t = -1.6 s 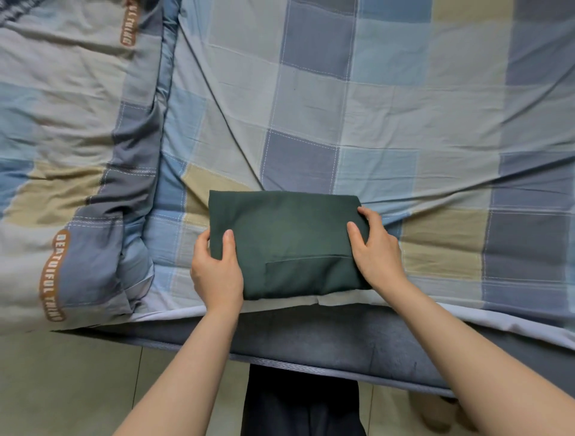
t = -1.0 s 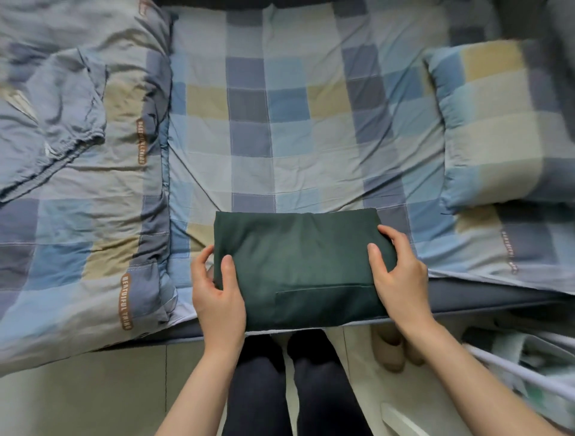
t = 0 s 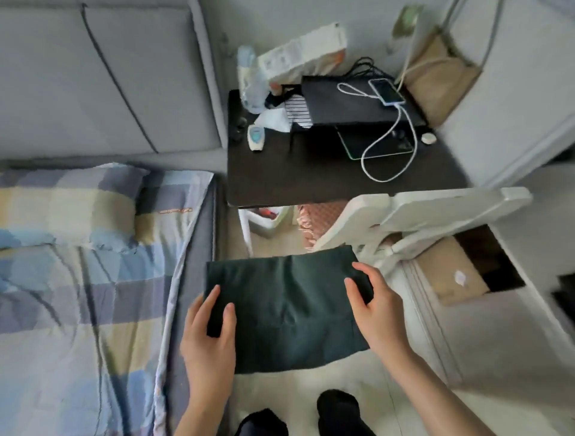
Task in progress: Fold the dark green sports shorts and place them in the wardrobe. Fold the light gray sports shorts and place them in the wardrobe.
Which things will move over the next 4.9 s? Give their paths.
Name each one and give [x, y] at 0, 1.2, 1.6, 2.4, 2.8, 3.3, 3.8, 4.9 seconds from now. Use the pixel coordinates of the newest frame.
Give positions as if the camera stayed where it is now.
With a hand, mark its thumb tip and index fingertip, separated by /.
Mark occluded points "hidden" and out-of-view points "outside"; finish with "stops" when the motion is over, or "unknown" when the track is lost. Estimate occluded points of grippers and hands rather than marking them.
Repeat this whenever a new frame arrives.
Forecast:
dark green sports shorts: [287, 310] outside outside outside outside outside hidden hidden
left hand: [231, 305]/[220, 285] outside outside outside outside [537, 358]/[544, 343] outside outside
right hand: [347, 282]/[352, 267] outside outside outside outside outside outside outside

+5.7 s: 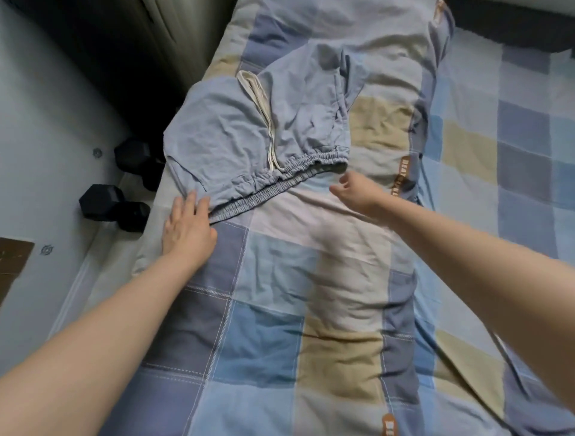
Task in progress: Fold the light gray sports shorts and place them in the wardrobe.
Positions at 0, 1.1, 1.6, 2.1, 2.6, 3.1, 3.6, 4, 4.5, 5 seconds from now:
light gray drawstring shorts: [265, 130] [272, 173] [314, 319] hidden hidden hidden hidden hidden hidden hidden
left hand: [210, 226]/[204, 197] [235, 265]/[238, 266] outside unknown
right hand: [333, 182]/[339, 189] [346, 217]/[332, 213] [489, 408]/[480, 380] unknown

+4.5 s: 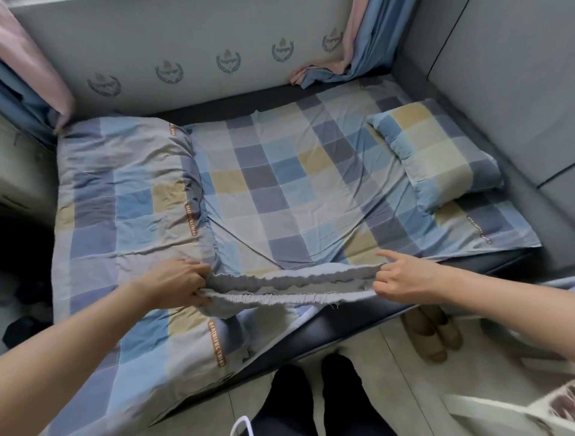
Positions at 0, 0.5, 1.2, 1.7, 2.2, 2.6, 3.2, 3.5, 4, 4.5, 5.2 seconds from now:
light gray drawstring shorts: [287, 289] [315, 253] [342, 268] [315, 269] [302, 278] [295, 255] [294, 254] [287, 249] [281, 253] [272, 258] [266, 271]
left hand: [213, 297]/[192, 293] [211, 223]/[212, 226] [273, 272]/[266, 289] [247, 235]/[242, 234] [241, 242]/[239, 240] [249, 220]/[242, 205] [309, 286]/[306, 276] [316, 248]/[314, 251] [309, 264]/[311, 265] [284, 282]/[284, 284] [246, 322]/[239, 316]
right hand: [392, 283]/[394, 287] [399, 203]/[400, 198] [418, 218]/[420, 222] [350, 202]/[346, 197] [331, 209]/[328, 207] [314, 190]/[322, 181] [353, 261]/[359, 259] [331, 263]/[327, 255] [312, 215]/[315, 219] [294, 196]/[296, 198] [234, 217]/[236, 214]

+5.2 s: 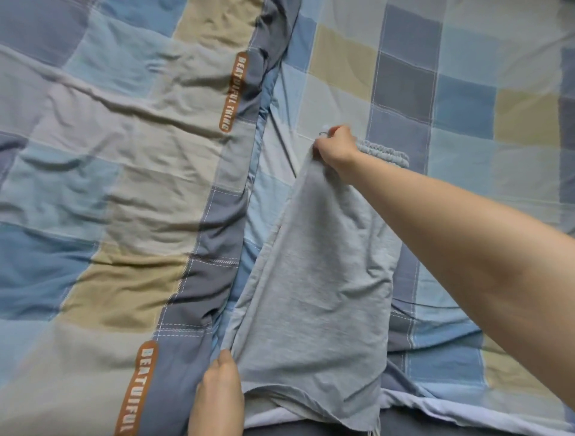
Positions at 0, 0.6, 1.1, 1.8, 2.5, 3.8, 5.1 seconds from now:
light gray drawstring shorts: [319, 283] [327, 271] [339, 273] [340, 283] [358, 290] [349, 281] [335, 275]
left hand: [226, 371]/[222, 340] [232, 336]/[232, 321] [252, 353]/[250, 360] [249, 408]/[256, 384] [404, 413]/[409, 412] [342, 394]/[340, 408] [370, 400]/[360, 382]
right hand: [320, 138]/[326, 136] [377, 254]/[370, 263] [391, 377]/[377, 357] outside [467, 428]/outside [408, 330]/[414, 326] [373, 321]/[379, 338]

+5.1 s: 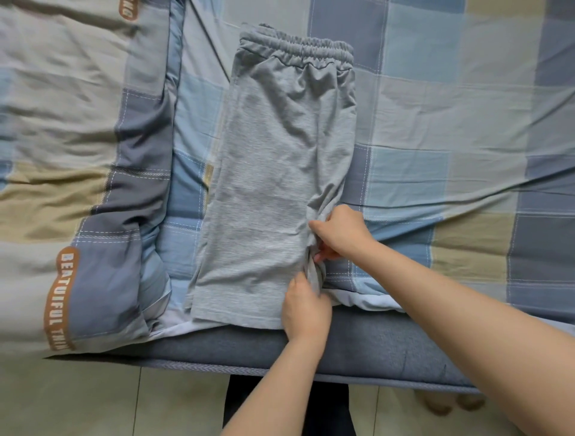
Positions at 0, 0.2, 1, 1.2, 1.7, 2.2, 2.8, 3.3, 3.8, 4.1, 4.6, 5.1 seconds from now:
light gray drawstring shorts: [274, 180] [271, 180] [276, 180] [276, 190] [292, 210] [290, 222] [292, 219] [304, 257] [293, 239] [294, 239] [367, 301] hidden
left hand: [314, 294]/[307, 281] [292, 305]/[288, 305] [212, 246]/[244, 239] [214, 267]/[244, 260] [233, 268]/[228, 280] [237, 312]/[241, 300] [228, 259]/[264, 250] [245, 261]/[246, 267] [233, 246]/[239, 255] [253, 221]/[241, 222] [263, 276]/[225, 245] unknown
right hand: [314, 221]/[320, 237] [289, 213]/[303, 239] [307, 251]/[289, 244] [321, 268]/[299, 257] [349, 251]/[336, 265] [344, 275]/[348, 279] [351, 254]/[316, 248] [371, 265]/[365, 263] [356, 224]/[354, 238] [352, 221]/[362, 217] [497, 276]/[521, 228] unknown

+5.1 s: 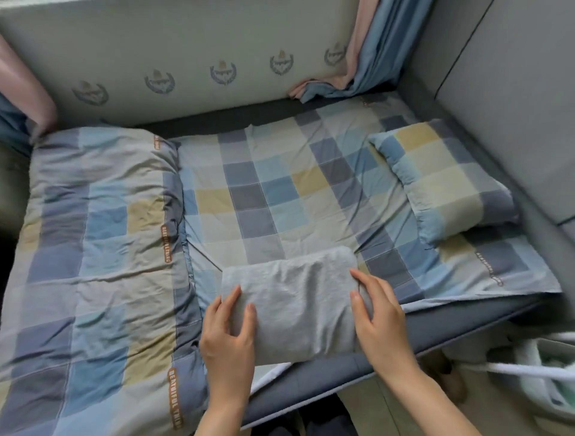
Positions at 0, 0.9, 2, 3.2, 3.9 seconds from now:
light gray drawstring shorts: [293, 306] outside hidden hidden hidden
left hand: [251, 307]/[241, 286] outside unknown
right hand: [354, 293]/[350, 270] outside unknown

